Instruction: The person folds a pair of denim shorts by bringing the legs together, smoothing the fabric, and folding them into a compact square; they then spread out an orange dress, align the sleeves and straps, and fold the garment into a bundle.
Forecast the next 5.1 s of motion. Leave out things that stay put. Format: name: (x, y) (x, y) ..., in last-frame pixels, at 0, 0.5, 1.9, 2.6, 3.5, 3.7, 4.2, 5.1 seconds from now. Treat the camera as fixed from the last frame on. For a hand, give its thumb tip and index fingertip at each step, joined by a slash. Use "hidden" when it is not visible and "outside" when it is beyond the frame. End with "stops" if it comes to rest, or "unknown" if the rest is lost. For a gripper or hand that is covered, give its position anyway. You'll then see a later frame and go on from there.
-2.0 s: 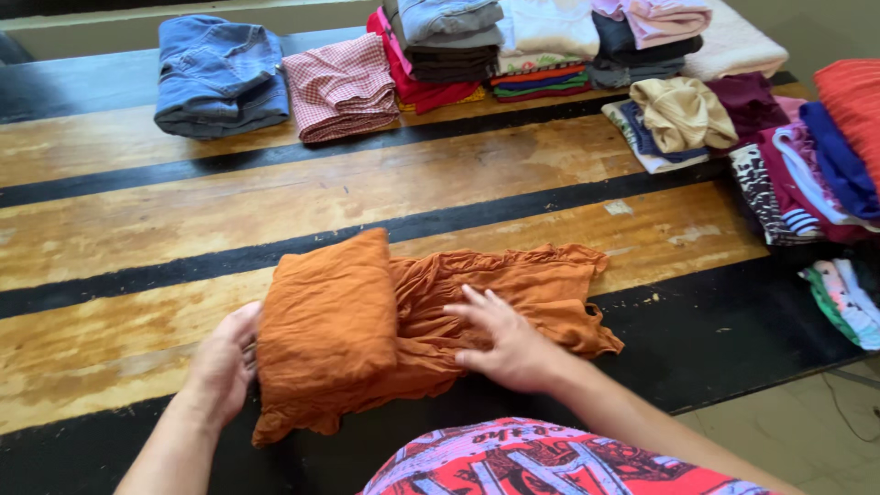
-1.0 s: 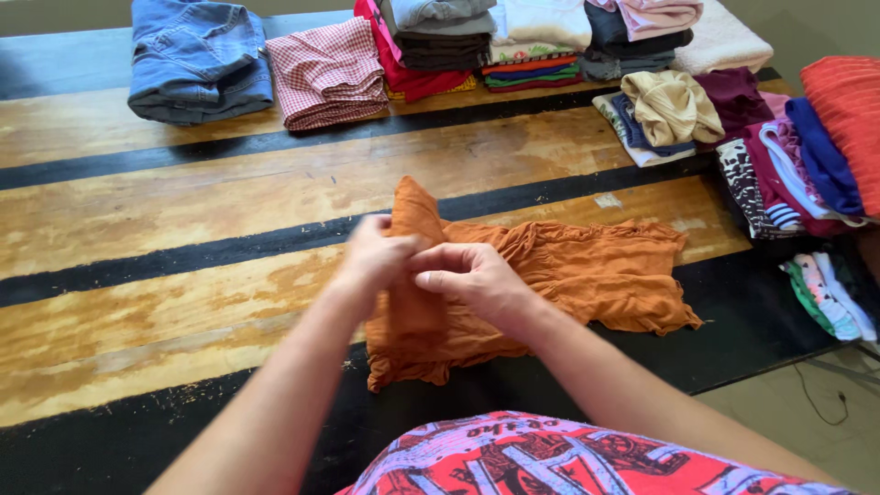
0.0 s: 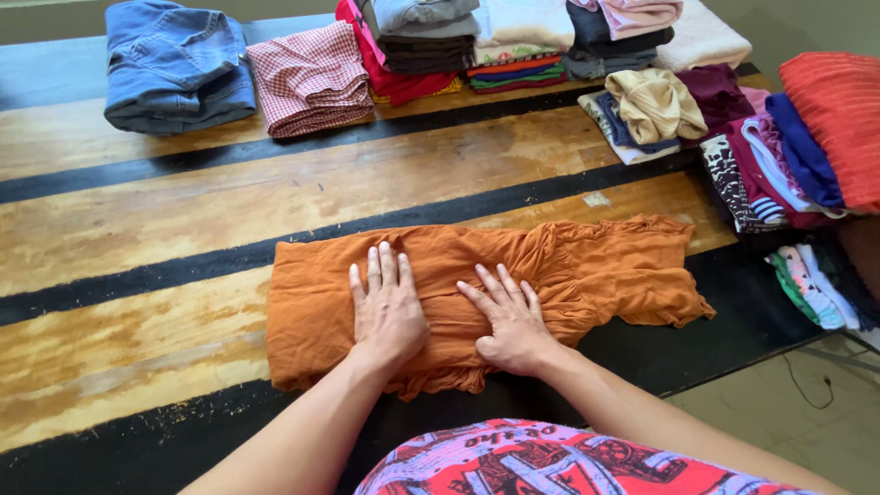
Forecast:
orange dress: (474, 300) (464, 303) (505, 297) (487, 296) (464, 305) (464, 304) (473, 297) (490, 304)
left hand: (413, 311)/(398, 254) (362, 312)/(360, 259) (387, 269)/(373, 242) (372, 298)/(363, 275) (380, 299)/(352, 290) (414, 284)/(384, 265) (491, 308)/(476, 263) (438, 346)/(416, 310)

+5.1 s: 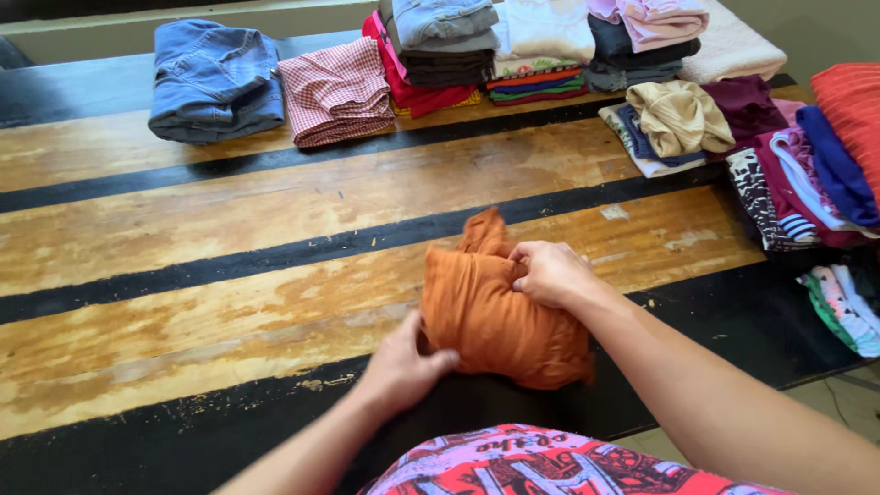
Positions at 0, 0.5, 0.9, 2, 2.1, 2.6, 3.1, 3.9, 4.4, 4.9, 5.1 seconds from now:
orange dress: (503, 311) (507, 312) (502, 306) (498, 300) (498, 302) (497, 301) (495, 307) (514, 299) (496, 274) (492, 278) (503, 283)
left hand: (450, 352)/(429, 316) (445, 364)/(427, 331) (446, 363)/(429, 366) (469, 327)/(459, 317) (467, 328)/(456, 321) (465, 328)/(455, 323) (421, 312)/(426, 289) (450, 331)/(453, 302) (430, 291)/(426, 304) (458, 295)/(441, 297) (456, 305)/(443, 300)
right hand: (509, 285)/(508, 261) (531, 275)/(524, 249) (556, 359)/(565, 351) (497, 334)/(502, 284) (497, 332)/(502, 285) (494, 332)/(503, 286) (570, 323)/(548, 284) (566, 315)/(563, 296) (586, 299)/(584, 314) (546, 314)/(558, 322) (558, 345)/(577, 347)

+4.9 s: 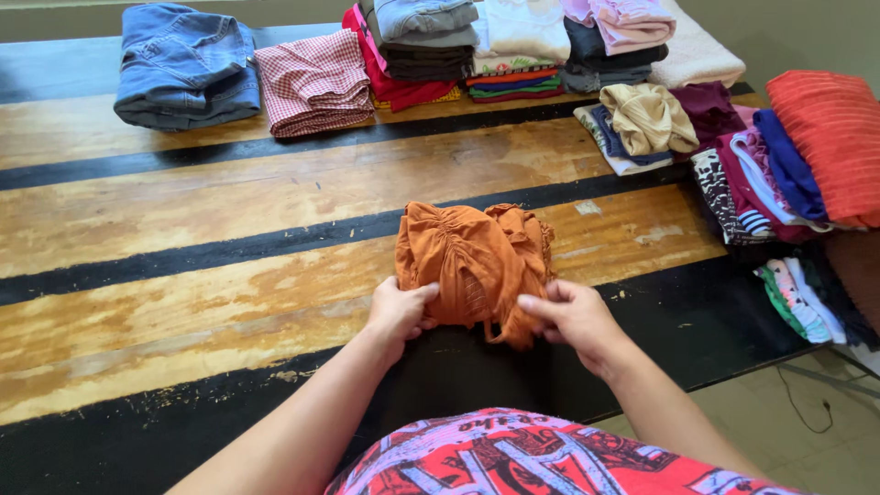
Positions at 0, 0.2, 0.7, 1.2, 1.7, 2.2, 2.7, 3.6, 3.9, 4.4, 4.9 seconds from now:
orange dress: (474, 268) (484, 273) (491, 271) (491, 272) (498, 279) (503, 293) (487, 282) (436, 310) (421, 313) (439, 321) (450, 326)
left hand: (440, 285)/(423, 288) (438, 296)/(425, 291) (442, 259)/(421, 226) (447, 267)/(435, 237) (448, 243)/(439, 227) (442, 284)/(422, 262) (465, 272)/(452, 286) (399, 300)/(418, 297) (376, 319)/(371, 319) (378, 314)/(399, 333) (419, 323)/(423, 320)
right hand: (526, 302)/(539, 311) (538, 334)/(556, 335) (515, 232)/(522, 229) (558, 244)/(566, 254) (545, 242)/(563, 260) (561, 275)/(587, 281) (527, 257)/(521, 273) (478, 304)/(460, 294) (466, 298)/(457, 298) (484, 331)/(470, 328) (492, 339)/(483, 335)

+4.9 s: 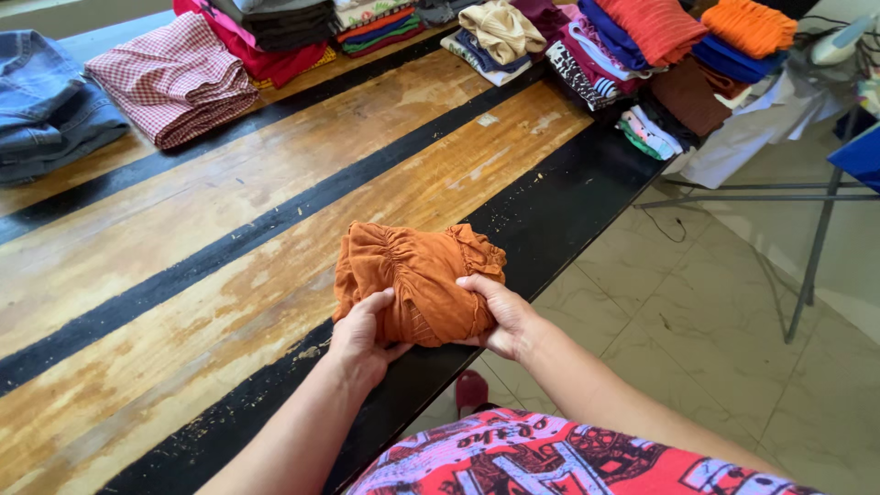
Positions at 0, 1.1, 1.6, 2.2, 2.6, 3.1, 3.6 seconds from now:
orange dress: (418, 283) (423, 252) (419, 282) (286, 311) (201, 205) (117, 34) (173, 57)
left hand: (389, 290)/(388, 289) (375, 273)/(343, 269) (396, 278)/(395, 290) (253, 329)/(274, 314) (181, 227)/(206, 210) (112, 18)/(133, 5) (292, 259)/(290, 239)
right hand: (462, 279)/(448, 281) (468, 245)/(467, 236) (461, 266)/(438, 277) (342, 289)/(322, 284) (267, 172)/(252, 149) (261, 116)/(286, 94) (338, 247)/(340, 243)

